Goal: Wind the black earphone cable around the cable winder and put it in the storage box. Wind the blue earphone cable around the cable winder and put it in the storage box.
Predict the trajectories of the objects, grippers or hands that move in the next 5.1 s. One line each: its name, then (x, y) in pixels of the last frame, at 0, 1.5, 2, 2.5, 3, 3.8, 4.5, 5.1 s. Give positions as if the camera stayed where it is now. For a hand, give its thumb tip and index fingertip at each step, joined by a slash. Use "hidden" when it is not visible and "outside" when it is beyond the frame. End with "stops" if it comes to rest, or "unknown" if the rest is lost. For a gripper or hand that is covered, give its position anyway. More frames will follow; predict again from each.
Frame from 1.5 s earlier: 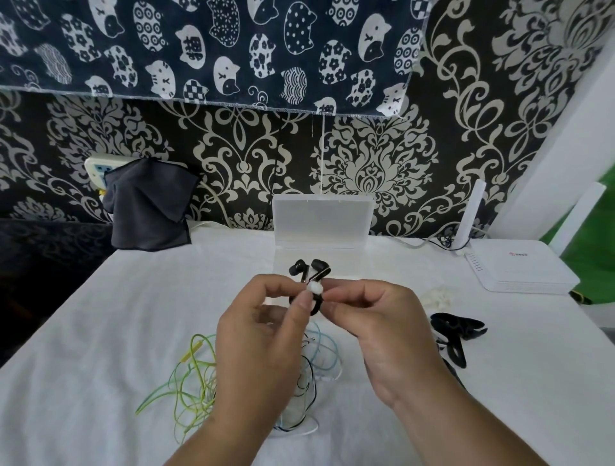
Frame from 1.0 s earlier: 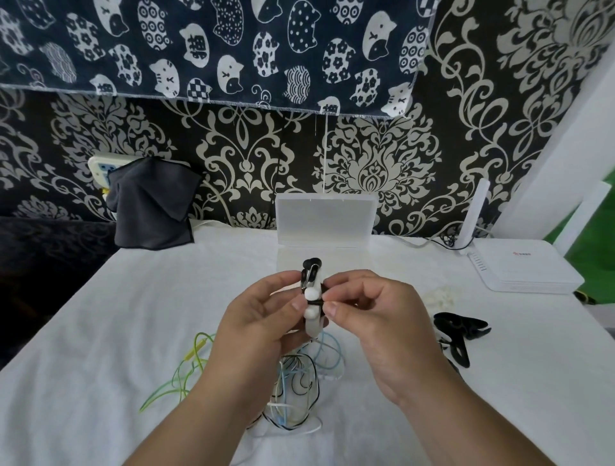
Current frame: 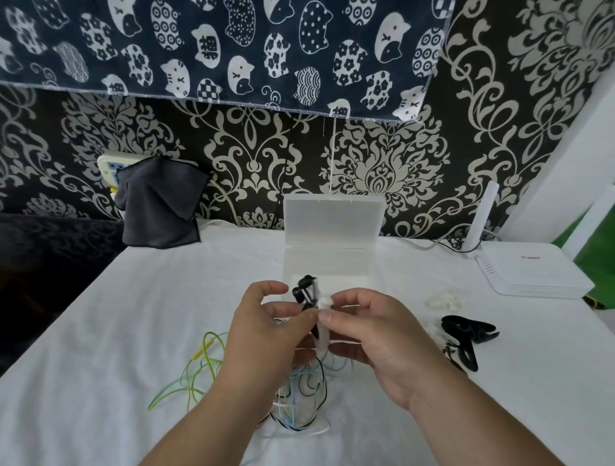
black earphones wound on white winder: (316, 309) (299, 284) stops
blue earphones: (325, 363) (315, 345) (338, 319) (343, 334) (364, 331) (330, 330) (392, 351) (372, 318)
tangle of green, white and black earphones: (288, 392) (288, 392) (279, 385) (270, 371) (272, 372) (283, 365) (319, 370) (284, 369)
left hand: (316, 309)/(293, 287) (293, 306)/(305, 300) (282, 334)/(288, 330) (247, 274)/(224, 279) (260, 296)/(255, 278) (167, 272)/(151, 259) (342, 352)/(335, 308) (214, 318)/(237, 285)
right hand: (316, 318)/(322, 309) (327, 344)/(321, 351) (364, 283)/(360, 255) (391, 283)/(376, 315) (442, 251)/(389, 266) (394, 276)/(423, 323) (401, 235)/(366, 279) (438, 249)/(422, 227)

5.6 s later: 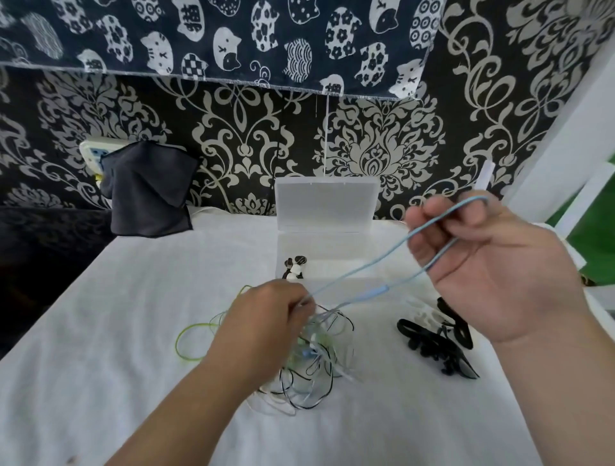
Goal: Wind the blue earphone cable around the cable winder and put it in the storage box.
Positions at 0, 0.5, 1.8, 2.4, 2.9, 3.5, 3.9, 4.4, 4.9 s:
blue earphones: (373, 291) (353, 366) (322, 379) (348, 288) (330, 339) (382, 285) (368, 313) (361, 303) (359, 415)
tangle of green, white and black earphones: (303, 357) (305, 359) (293, 356) (286, 330) (277, 336) (281, 335) (306, 348) (274, 329) (261, 334)
left hand: (311, 300)/(308, 314) (319, 284)/(314, 298) (314, 271)/(318, 288) (296, 288)/(289, 273) (268, 289)/(249, 268) (265, 261)/(261, 277) (345, 315)/(338, 285) (229, 262)/(247, 275) (194, 290)/(199, 256)
right hand: (448, 232)/(485, 227) (355, 304)/(335, 242) (311, 268)/(314, 290) (444, 195)/(447, 220) (354, 308)/(387, 278) (384, 241)/(416, 258) (327, 258)/(355, 272) (467, 192)/(493, 203) (416, 250)/(432, 251)

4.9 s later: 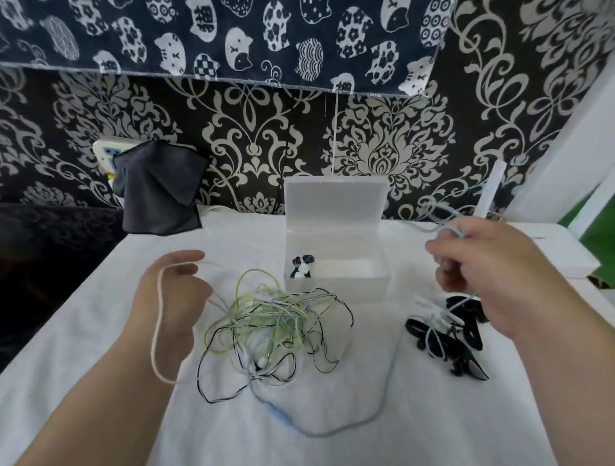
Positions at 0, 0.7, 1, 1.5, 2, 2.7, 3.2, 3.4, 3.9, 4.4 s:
blue earphones: (370, 413) (380, 398) (374, 399) (278, 406) (374, 239) (329, 299) (340, 336) (349, 332) (359, 304) (381, 289)
tangle of green, white and black earphones: (271, 331) (271, 332) (271, 332) (285, 347) (286, 335) (240, 318) (283, 327) (279, 328) (265, 322) (263, 311)
left hand: (204, 287)/(209, 254) (174, 268)/(196, 236) (289, 344)/(306, 335) (263, 324)/(297, 324) (298, 289)/(300, 295) (235, 243)/(244, 248) (316, 286)/(314, 293) (310, 297)/(310, 288) (276, 289)/(274, 289) (246, 260)/(259, 256)
right hand: (426, 249)/(442, 251) (384, 282)/(403, 249) (368, 312)/(374, 260) (292, 403)/(295, 389) (389, 240)/(406, 261) (421, 360)/(434, 338) (310, 305)/(314, 283) (324, 280)/(333, 293) (359, 242)/(365, 274) (377, 234)/(378, 265)

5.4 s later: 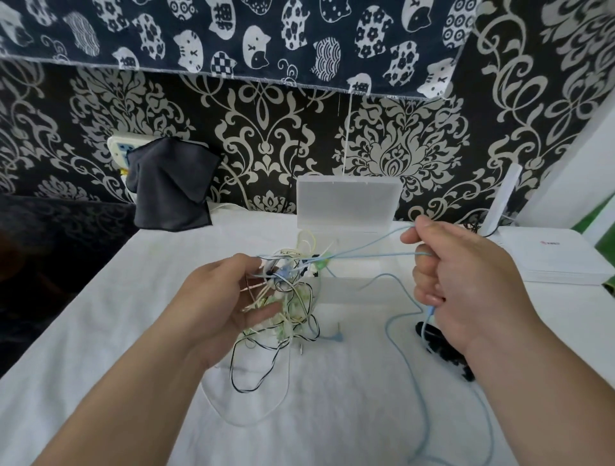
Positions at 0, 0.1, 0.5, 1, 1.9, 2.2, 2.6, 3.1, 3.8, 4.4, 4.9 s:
blue earphones: (404, 288) (404, 288) (392, 307) (333, 282) (334, 283) (333, 284) (333, 283) (335, 283) (347, 274) (396, 315) (422, 270)
tangle of green, white and black earphones: (285, 306) (287, 307) (289, 305) (304, 315) (306, 316) (309, 317) (308, 319) (309, 321) (303, 316) (289, 322) (300, 310)
left hand: (262, 263)/(271, 268) (266, 262)/(269, 268) (270, 258)/(270, 285) (308, 280)/(294, 300) (313, 293)/(302, 279) (322, 303)/(313, 267) (310, 294)/(298, 265) (319, 306)/(298, 247) (295, 308)/(295, 249) (252, 286)/(271, 293) (237, 283)/(222, 292)
right hand: (419, 220)/(408, 241) (417, 223)/(409, 243) (375, 246)/(376, 266) (317, 281)/(324, 297) (319, 280)/(331, 305) (320, 281)/(328, 307) (324, 275)/(328, 301) (328, 276)/(340, 306) (331, 278)/(334, 295) (395, 241)/(381, 257) (432, 204)/(401, 205)

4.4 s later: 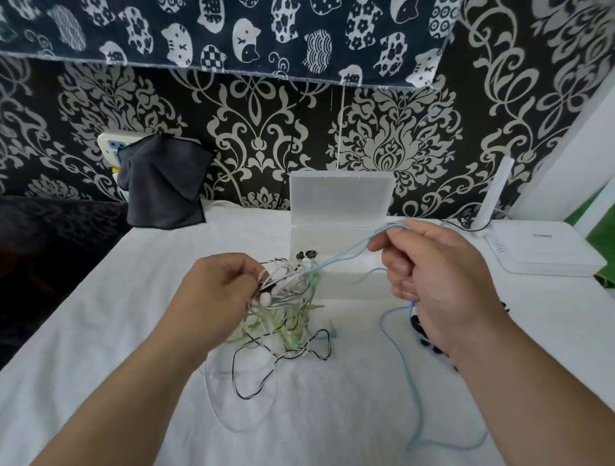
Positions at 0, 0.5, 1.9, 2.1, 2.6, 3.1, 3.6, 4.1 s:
blue earphones: (389, 307) (413, 262) (389, 344) (400, 358) (384, 363) (396, 351) (398, 353) (398, 357)
tangle of green, white and black earphones: (283, 317) (293, 304) (291, 316) (297, 317) (301, 322) (296, 309) (299, 316) (296, 309)
left hand: (246, 282)/(265, 288) (231, 279)/(215, 288) (292, 270)/(299, 270) (301, 277)/(309, 273) (302, 284)/(303, 271) (279, 263)/(283, 271) (292, 272)/(299, 273) (275, 266)/(280, 259)
right hand: (387, 234)/(374, 251) (422, 196)/(392, 198) (387, 376)/(358, 324) (340, 353)/(322, 299) (308, 302)/(319, 315) (333, 272)/(338, 291) (338, 270)/(344, 280) (338, 272)/(342, 283)

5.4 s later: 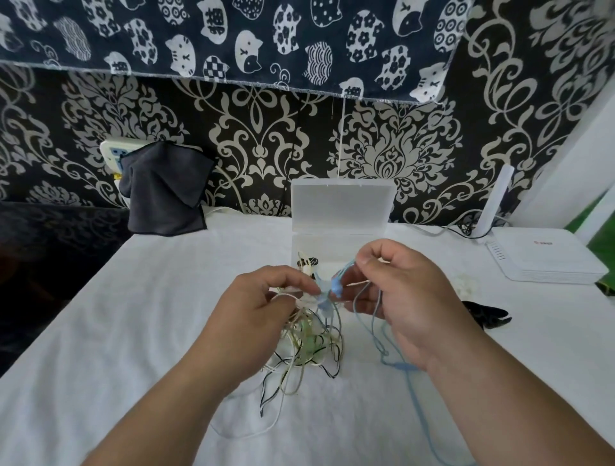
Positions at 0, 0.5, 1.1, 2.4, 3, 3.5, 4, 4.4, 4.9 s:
blue earphones: (396, 363) (401, 361) (399, 368) (423, 319) (407, 326) (409, 346) (398, 345) (404, 341) (406, 345)
tangle of green, white and black earphones: (307, 338) (307, 333) (288, 326) (230, 333) stops
white cable winder: (446, 320) (446, 320) (446, 320) (446, 320) (446, 320) (446, 320) (441, 303) (437, 288) (372, 309)
left hand: (283, 296)/(316, 290) (312, 288)/(305, 293) (272, 271)/(264, 285) (307, 269)/(314, 297) (319, 315)/(329, 312) (345, 371)/(342, 368) (359, 350)/(348, 356) (345, 315)/(346, 323) (378, 319)/(392, 300)
right hand: (358, 256)/(351, 267) (357, 250)/(352, 262) (338, 287)/(341, 297) (453, 332)/(460, 335) (493, 339)/(495, 342) (477, 329)/(489, 340) (457, 324)/(452, 323) (436, 297)/(439, 291) (383, 320)/(382, 308)

